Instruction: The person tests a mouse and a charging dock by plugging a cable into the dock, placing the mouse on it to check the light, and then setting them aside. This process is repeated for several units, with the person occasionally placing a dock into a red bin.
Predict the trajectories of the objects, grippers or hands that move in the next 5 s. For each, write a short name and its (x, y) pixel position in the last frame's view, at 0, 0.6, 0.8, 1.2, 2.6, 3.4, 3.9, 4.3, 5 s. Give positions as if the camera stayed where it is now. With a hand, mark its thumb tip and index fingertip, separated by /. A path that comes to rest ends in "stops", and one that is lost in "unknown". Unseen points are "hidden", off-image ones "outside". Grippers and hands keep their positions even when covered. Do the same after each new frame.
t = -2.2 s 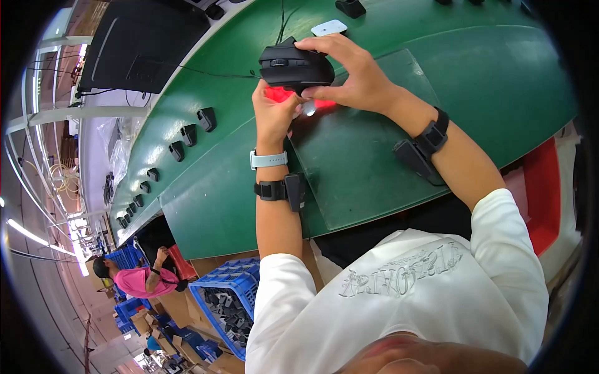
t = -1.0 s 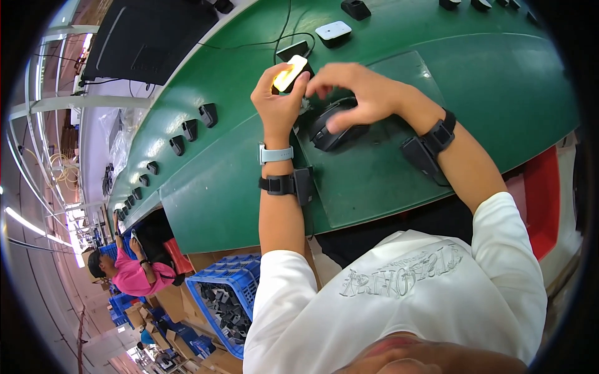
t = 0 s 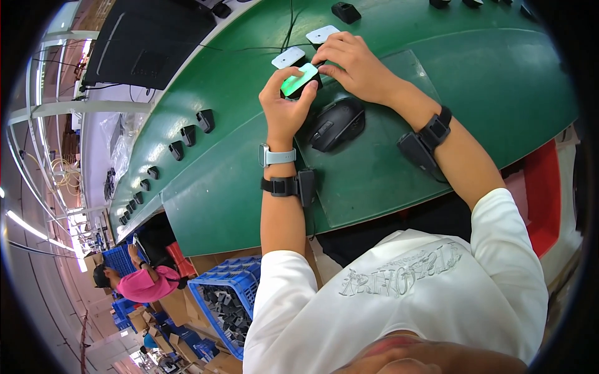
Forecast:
black computer mouse: (337, 125) (337, 125) (337, 125) (337, 125) (337, 125) (337, 125) (337, 125) (337, 125) (323, 53)
black charging dock with white base: (300, 81) (299, 83) (299, 84) (300, 82) (219, 109) stops
black charging dock with white base: (288, 59) (288, 59) (288, 59) (288, 59) (287, 81) (288, 87) (291, 88) (295, 87) (268, 73)
thin black charging cable: (320, 65) (319, 67) (321, 68) (330, 71) (310, 67) (306, 79) (311, 85) (314, 83) (265, 77)
left hand: (313, 83)/(299, 74) (312, 87)/(298, 75) (312, 89)/(299, 77) (309, 94)/(301, 75) (268, 78)/(273, 71) (294, 98)/(283, 73) (298, 100)/(289, 69) (304, 100)/(299, 70) (271, 76)/(268, 55)
right hand: (322, 70)/(319, 63) (321, 74)/(318, 66) (322, 74)/(319, 66) (322, 79)/(325, 71) (318, 69)/(320, 67) (315, 78)/(320, 79) (315, 85)/(322, 84) (317, 81)/(320, 77) (331, 63)/(316, 34)

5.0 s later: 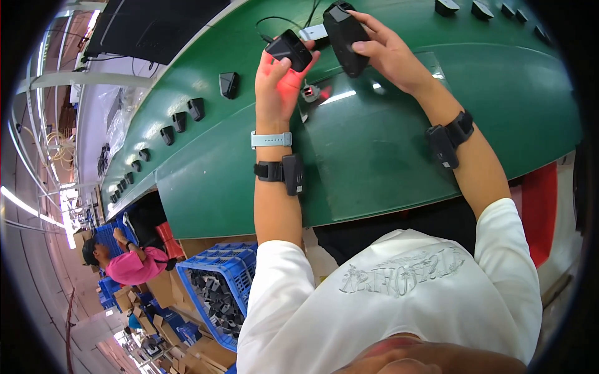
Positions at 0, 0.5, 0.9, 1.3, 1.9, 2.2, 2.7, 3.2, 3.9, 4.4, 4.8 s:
black computer mouse: (346, 39) (340, 33) (328, 56) (330, 55) (340, 108) (348, 114) stops
black charging dock with white base: (289, 50) (322, 56) (311, 74) (313, 73) (303, 50) (309, 56) (326, 61) (327, 62) (326, 63) (274, 57) (254, 70)
thin black charging cable: (265, 36) (265, 36) (265, 36) (265, 36) (265, 36) (265, 36) (340, 53) (341, 53) (346, 59) (355, 44) (349, 44)
left hand: (287, 56)/(286, 36) (330, 75)/(313, 49) (330, 81)/(316, 55) (328, 84)/(320, 67) (302, 61)/(287, 46) (311, 67)/(302, 53) (323, 75)/(319, 58) (323, 76)/(318, 58) (325, 80)/(321, 58) (278, 58)/(268, 57) (266, 63)/(243, 51)
right hand: (353, 51)/(339, 21) (343, 53)/(344, 12) (336, 81)/(327, 36) (331, 80)/(331, 35) (359, 118)/(330, 93) (353, 120)/(332, 89) (343, 59)/(340, 49) (342, 60)/(341, 52) (341, 65)/(341, 59) (345, 52)/(342, 40) (345, 49)/(342, 45)

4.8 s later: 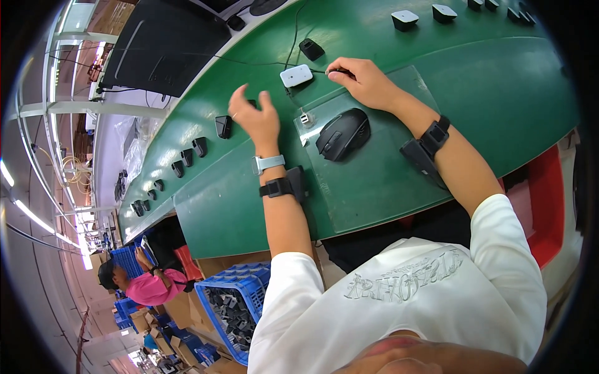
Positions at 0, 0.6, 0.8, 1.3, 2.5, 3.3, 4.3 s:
black computer mouse: (343, 135) (343, 135) (343, 135) (343, 135) (329, 71) (318, 87) (320, 81)
black charging dock with white base: (297, 77) (309, 87) (302, 92) (304, 99) (290, 88) (301, 106) (304, 100)
thin black charging cable: (332, 72) (324, 81) (319, 88) (322, 92) (279, 86) stops
left hand: (266, 94)/(244, 85) (309, 97)/(295, 73) (314, 104)/(301, 74) (318, 112)/(309, 85) (289, 93)/(285, 72) (319, 108)/(306, 87) (325, 112)/(311, 88)
right hand: (333, 76)/(331, 72) (324, 84)/(326, 87) (322, 93)/(326, 95) (327, 94)/(332, 94) (335, 75)/(322, 51) (329, 105)/(314, 65) (325, 104)/(318, 62)

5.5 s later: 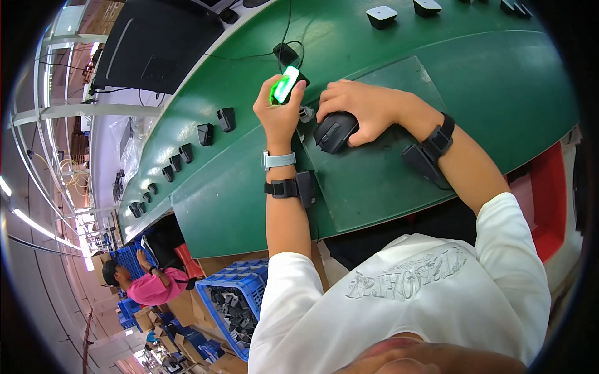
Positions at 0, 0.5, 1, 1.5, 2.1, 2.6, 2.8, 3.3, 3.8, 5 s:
black charging dock with white base: (289, 85) (308, 91) (308, 92) (307, 92) (306, 89) (303, 89) (277, 87) hidden hidden (236, 120)
black charging dock with white base: (285, 53) (285, 53) (285, 53) (285, 53) (285, 53) (285, 53) (285, 53) (285, 53) (300, 54) (308, 109)
thin black charging cable: (301, 62) (325, 75) (328, 77) (330, 80) (333, 77) (333, 78) (334, 68) (327, 70) (320, 64) (318, 88)
left hand: (302, 82)/(286, 76) (322, 93)/(308, 83) (322, 94)/(310, 86) (322, 95)/(309, 87) (312, 101)/(308, 82) (307, 100)/(303, 83) (283, 94)/(275, 85) (264, 76)/(250, 74) (263, 73)/(253, 70) (284, 82)/(298, 88)
right hand: (353, 139)/(328, 120) (332, 81)/(325, 71) (331, 83)/(327, 76) (330, 86)/(328, 81) (328, 85)/(328, 79) (324, 87)/(327, 79) (325, 77)/(330, 69) (326, 72)/(329, 72) (325, 67)/(327, 69) (325, 89)/(325, 84)

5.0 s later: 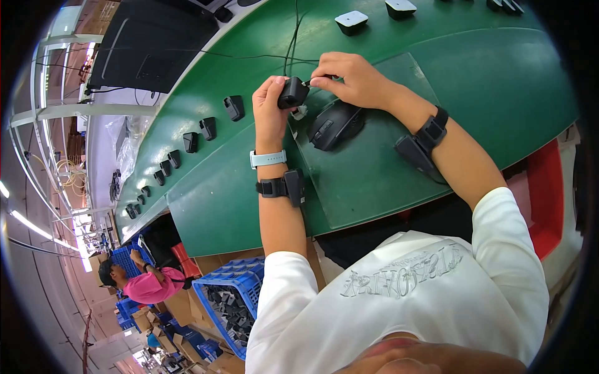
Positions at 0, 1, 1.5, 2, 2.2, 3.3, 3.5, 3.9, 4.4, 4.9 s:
black computer mouse: (336, 125) (329, 123) (314, 54) (305, 72) (304, 73) (333, 131) stops
black charging dock with white base: (292, 93) (266, 78) (298, 75) (296, 91) (295, 93) (287, 79) (293, 82) (301, 86) stops
thin black charging cable: (310, 82) (266, 81) (266, 81) (266, 81) (266, 81) (266, 81) (312, 65) (322, 72) (325, 75) (328, 74)
left hand: (276, 77)/(290, 83) (247, 80)/(265, 68) (307, 79)/(286, 62) (311, 97)/(293, 73) (309, 98)/(295, 76) (299, 76)/(284, 73) (307, 80)/(293, 76) (314, 88)/(302, 79) (314, 90)/(303, 82) (316, 97)/(304, 76)
right hand: (317, 83)/(317, 78) (349, 124)/(312, 103) (324, 63)/(315, 38) (323, 91)/(307, 51) (319, 94)/(304, 53) (349, 135)/(323, 120) (327, 100)/(318, 84) (325, 79)/(322, 72) (324, 82)/(322, 76) (324, 82)/(325, 77)

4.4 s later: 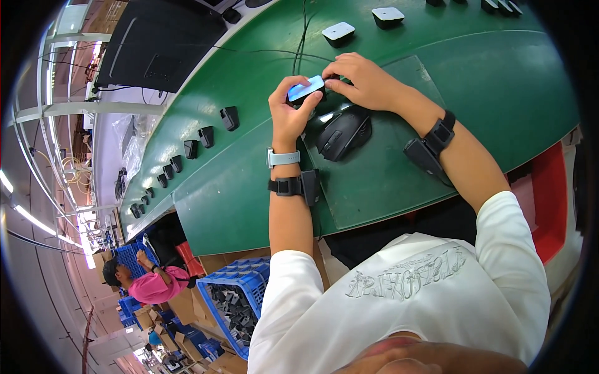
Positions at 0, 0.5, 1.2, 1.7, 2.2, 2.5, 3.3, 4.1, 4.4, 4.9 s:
black computer mouse: (343, 133) (343, 133) (343, 133) (343, 133) (343, 133) (343, 133) (343, 133) (338, 139) (327, 79) (314, 60)
black charging dock with white base: (307, 91) (308, 89) (272, 83) (259, 95) (245, 109) stops
black charging dock with white base: (339, 35) (339, 35) (339, 35) (321, 43) (292, 80) (305, 83) (308, 90) (263, 100) (277, 90) (294, 87)
thin black charging cable: (331, 78) (334, 77) (339, 58) (322, 55) (311, 63) (313, 73) (323, 76) (258, 73) stops
left hand: (320, 93)/(309, 84) (322, 100)/(310, 78) (288, 90)/(273, 81) (271, 86)/(257, 79) (310, 87)/(291, 64) (311, 96)/(295, 68) (311, 97)/(301, 73) (261, 86)/(267, 76) (271, 83)/(275, 62) (309, 88)/(287, 64)
right hand: (331, 85)/(328, 79) (330, 85)/(331, 80) (329, 73)/(331, 56) (334, 48)/(324, 29) (319, 64)/(317, 66) (316, 73)/(325, 79) (317, 81)/(324, 83) (361, 145)/(323, 125) (341, 82)/(315, 67) (321, 71)/(310, 45)

